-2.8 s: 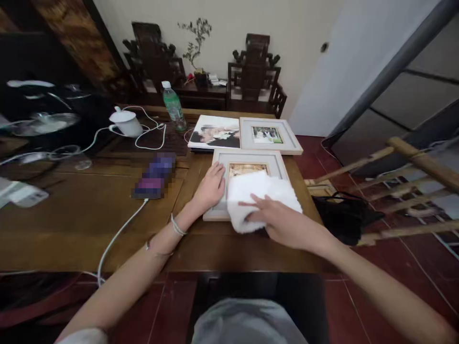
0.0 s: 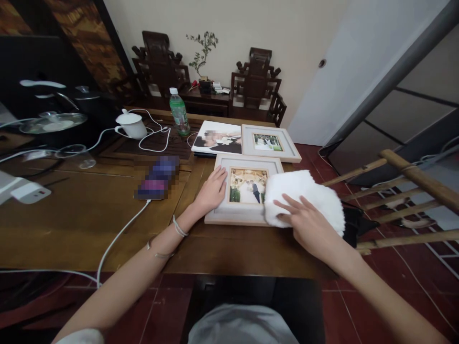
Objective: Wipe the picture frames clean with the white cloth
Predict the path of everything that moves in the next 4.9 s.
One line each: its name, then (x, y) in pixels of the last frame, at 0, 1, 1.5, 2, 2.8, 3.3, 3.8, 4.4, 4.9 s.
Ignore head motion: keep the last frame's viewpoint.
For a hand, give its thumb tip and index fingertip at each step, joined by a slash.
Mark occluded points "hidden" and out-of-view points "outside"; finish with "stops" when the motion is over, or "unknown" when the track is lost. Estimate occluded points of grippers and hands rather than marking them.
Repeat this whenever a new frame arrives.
white fluffy cloth: (301, 202) (304, 196) (295, 176) (299, 209) (297, 205) (281, 173) (283, 194) (272, 164) (278, 201)
right hand: (302, 226)/(276, 219) (309, 220)/(285, 215) (296, 195)/(275, 192) (317, 239)/(283, 233) (310, 236)/(276, 227) (284, 190)/(261, 183) (284, 218)/(259, 209) (273, 181)/(253, 173) (288, 224)/(255, 218)

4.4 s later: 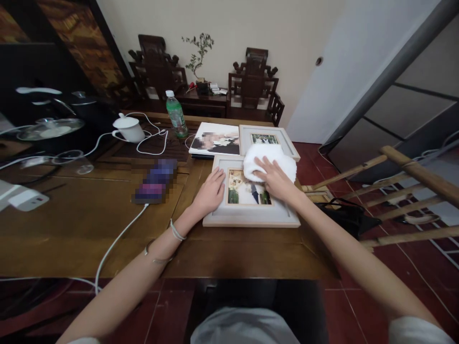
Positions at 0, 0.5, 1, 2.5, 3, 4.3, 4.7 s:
white fluffy cloth: (270, 164) (276, 202) (270, 165) (257, 202) (244, 164) (279, 181) (272, 173)
left hand: (224, 184)/(228, 175) (224, 184)/(229, 174) (224, 184)/(227, 175) (225, 180)/(228, 173) (225, 180)/(224, 166) (222, 185)/(229, 177) (222, 185)/(228, 176)
right hand: (272, 181)/(251, 173) (287, 224)/(254, 219) (272, 183)/(252, 175) (266, 224)/(235, 221) (236, 180)/(226, 178) (286, 199)/(261, 196) (274, 189)/(254, 185)

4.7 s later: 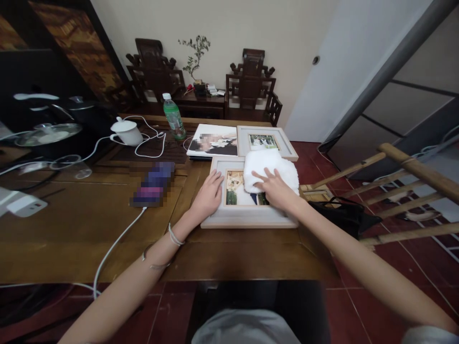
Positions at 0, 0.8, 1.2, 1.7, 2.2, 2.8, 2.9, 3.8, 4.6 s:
white fluffy cloth: (270, 173) (267, 164) (272, 189) (267, 181) (268, 187) (269, 172) (269, 166) (270, 176) (270, 192)
right hand: (272, 189)/(253, 185) (271, 181)/(250, 175) (278, 211)/(252, 207) (273, 200)/(250, 195) (274, 208)/(249, 204) (273, 191)/(251, 185) (272, 184)/(251, 177) (275, 193)/(253, 187) (282, 215)/(254, 212)

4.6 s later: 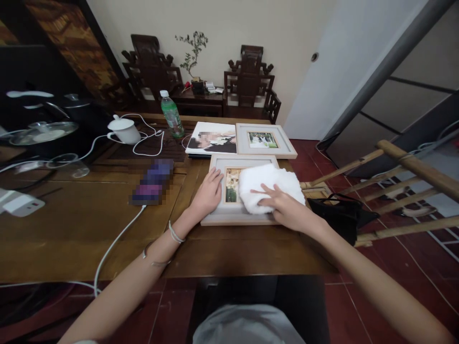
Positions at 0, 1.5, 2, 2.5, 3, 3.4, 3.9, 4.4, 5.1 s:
white fluffy cloth: (270, 189) (264, 211) (271, 166) (243, 187) (265, 155) (299, 190) (274, 167) (281, 198) (267, 157)
left hand: (219, 184)/(225, 175) (220, 184)/(225, 175) (220, 184)/(226, 175) (220, 175)/(223, 167) (222, 183)/(226, 175) stops
right hand: (281, 211)/(254, 209) (277, 230)/(248, 234) (269, 184)/(251, 177) (242, 208)/(224, 207) (260, 168)/(248, 167) (302, 214)/(279, 212) (275, 181)/(256, 177) (286, 222)/(260, 217) (273, 172)/(252, 170)

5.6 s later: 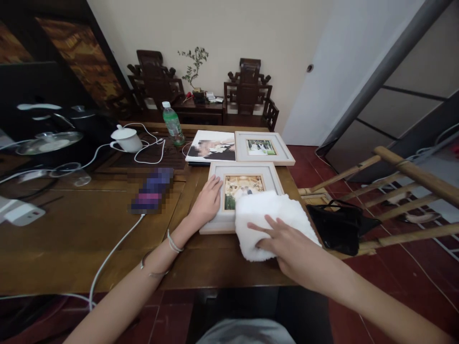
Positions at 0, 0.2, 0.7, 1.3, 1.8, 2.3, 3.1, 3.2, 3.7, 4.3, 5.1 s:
white fluffy cloth: (273, 225) (269, 193) (269, 190) (267, 173) (271, 213) (266, 165) (241, 188) (240, 176) (279, 162) (283, 188) (277, 212)
left hand: (219, 191)/(224, 183) (219, 191)/(225, 182) (219, 191)/(225, 182) (220, 191)/(225, 182) (219, 191)/(225, 182) (220, 191)/(225, 182) (220, 185)/(220, 173) (222, 186)/(220, 173) (222, 192)/(224, 182) stops
right hand: (286, 253)/(252, 249) (275, 215)/(249, 207) (273, 210)/(252, 204) (268, 189)/(250, 183) (279, 239)/(247, 233) (266, 183)/(248, 174) (235, 207)/(225, 206) (234, 193)/(223, 191) (275, 175)/(262, 174) (293, 207)/(270, 204) (273, 239)/(250, 231)

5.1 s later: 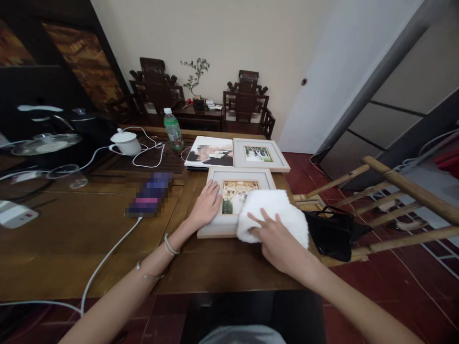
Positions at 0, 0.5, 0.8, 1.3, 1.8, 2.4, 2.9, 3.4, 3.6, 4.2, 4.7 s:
white fluffy cloth: (273, 217) (268, 188) (265, 166) (269, 224) (257, 169) (255, 206) (250, 180) (240, 200) (240, 174) (271, 169) (272, 223)
right hand: (269, 243)/(246, 235) (271, 205)/(250, 201) (268, 180)/(251, 177) (276, 251)/(247, 243) (255, 183)/(242, 176) (263, 229)/(237, 226) (249, 197)/(231, 191) (236, 223)/(221, 219) (232, 190)/(223, 187) (267, 180)/(255, 181) (271, 253)/(247, 245)

